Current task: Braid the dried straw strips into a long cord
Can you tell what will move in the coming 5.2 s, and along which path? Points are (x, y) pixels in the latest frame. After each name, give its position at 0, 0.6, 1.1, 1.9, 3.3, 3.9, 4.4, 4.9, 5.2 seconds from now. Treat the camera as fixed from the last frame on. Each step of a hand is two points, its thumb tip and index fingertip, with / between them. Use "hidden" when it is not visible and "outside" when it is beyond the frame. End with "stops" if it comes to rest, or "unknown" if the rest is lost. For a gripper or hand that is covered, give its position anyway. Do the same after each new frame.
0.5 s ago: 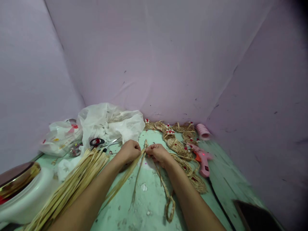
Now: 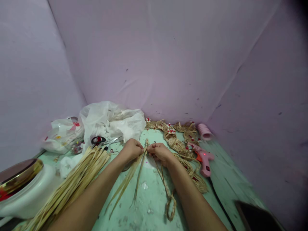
dried straw strip: (126, 181) (127, 167) (131, 167) (100, 157) (136, 179) (154, 182) (161, 182) (163, 182) hidden
dried straw strip: (121, 185) hidden hidden (114, 169) hidden hidden hidden hidden hidden
left hand: (142, 152)/(144, 154) (140, 153)/(143, 153) (142, 154)/(143, 156) (116, 132)/(117, 134) (143, 152)/(142, 151) (145, 152)/(145, 149) (145, 153)/(146, 152) stops

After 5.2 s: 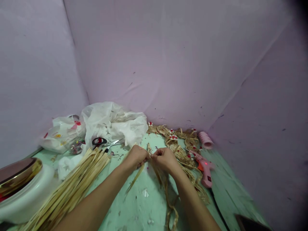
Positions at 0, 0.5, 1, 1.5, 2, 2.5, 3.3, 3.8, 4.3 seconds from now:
left hand: (149, 158)/(146, 157) (146, 157)/(143, 157) (145, 158)/(145, 158) (144, 159)/(142, 162) (143, 153)/(143, 158) (147, 159)/(145, 160) (146, 158)/(143, 158) (141, 155)/(140, 158) (136, 151)/(136, 152)

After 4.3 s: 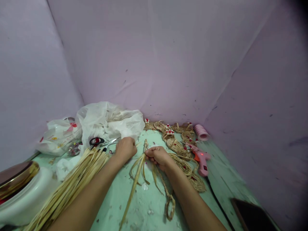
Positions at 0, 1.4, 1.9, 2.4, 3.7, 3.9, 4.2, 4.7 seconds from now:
left hand: (134, 148)/(134, 149) (144, 158)/(143, 158) (146, 155)/(147, 156) (145, 155)/(144, 159) (143, 155)/(140, 155) (142, 155)/(139, 155) (143, 157)/(138, 157) (140, 158)/(137, 157)
right hand: (145, 152)/(146, 156) (147, 155)/(146, 156) (146, 152)/(147, 155) (147, 157)/(146, 159) (144, 155)/(144, 158) (145, 157)/(145, 160) (143, 162)/(144, 164) (144, 157)/(144, 160)

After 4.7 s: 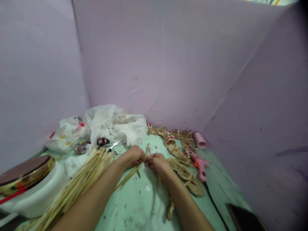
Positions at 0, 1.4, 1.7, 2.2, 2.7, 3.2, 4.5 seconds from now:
left hand: (145, 160)/(142, 158) (148, 161)/(146, 162) (149, 162)/(148, 162) (147, 161)/(143, 160) (147, 160)/(144, 160) (143, 160)/(141, 163) (139, 162)/(139, 164)
right hand: (147, 160)/(148, 162) (151, 162)/(149, 163) (152, 163)/(152, 164) (149, 167)/(147, 170) (147, 159)/(147, 159) (147, 159)/(149, 162) (148, 159)/(150, 163)

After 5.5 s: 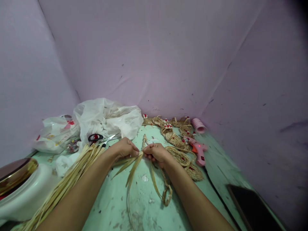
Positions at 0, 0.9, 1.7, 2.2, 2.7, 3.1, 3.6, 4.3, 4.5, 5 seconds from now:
dried straw strip: (123, 162) (122, 168) (121, 171) (125, 192) (120, 184) (119, 184) hidden hidden hidden hidden
left hand: (138, 154)/(139, 154) (139, 156)/(136, 158) (140, 154)/(139, 155) (144, 155)/(143, 155) (143, 154)/(145, 151) (144, 155)/(142, 154) (144, 153)/(142, 155) (144, 153)/(140, 152) (144, 152)/(138, 152) (138, 156)/(138, 158)
right hand: (144, 151)/(145, 154) (144, 151)/(146, 153) (144, 151)/(145, 153) (144, 151)/(145, 153) (144, 150)/(146, 151) (145, 151)/(146, 153) (147, 153)/(146, 155) (146, 157)/(145, 160) (150, 144)/(149, 145) (144, 154)/(145, 156)

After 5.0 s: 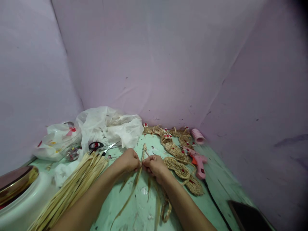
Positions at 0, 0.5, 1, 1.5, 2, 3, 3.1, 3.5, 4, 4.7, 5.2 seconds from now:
left hand: (138, 166)/(138, 168) (144, 165)/(142, 168) (143, 167)/(142, 169) stops
right hand: (144, 164)/(145, 167) (145, 164)/(147, 166) (147, 166)/(145, 167) (147, 169)/(144, 172) (148, 165)/(145, 165) (145, 169)/(146, 170) (145, 168)/(147, 170) (146, 170)/(144, 170) (145, 172)/(144, 175) (143, 168)/(144, 171) (144, 170)/(143, 168)

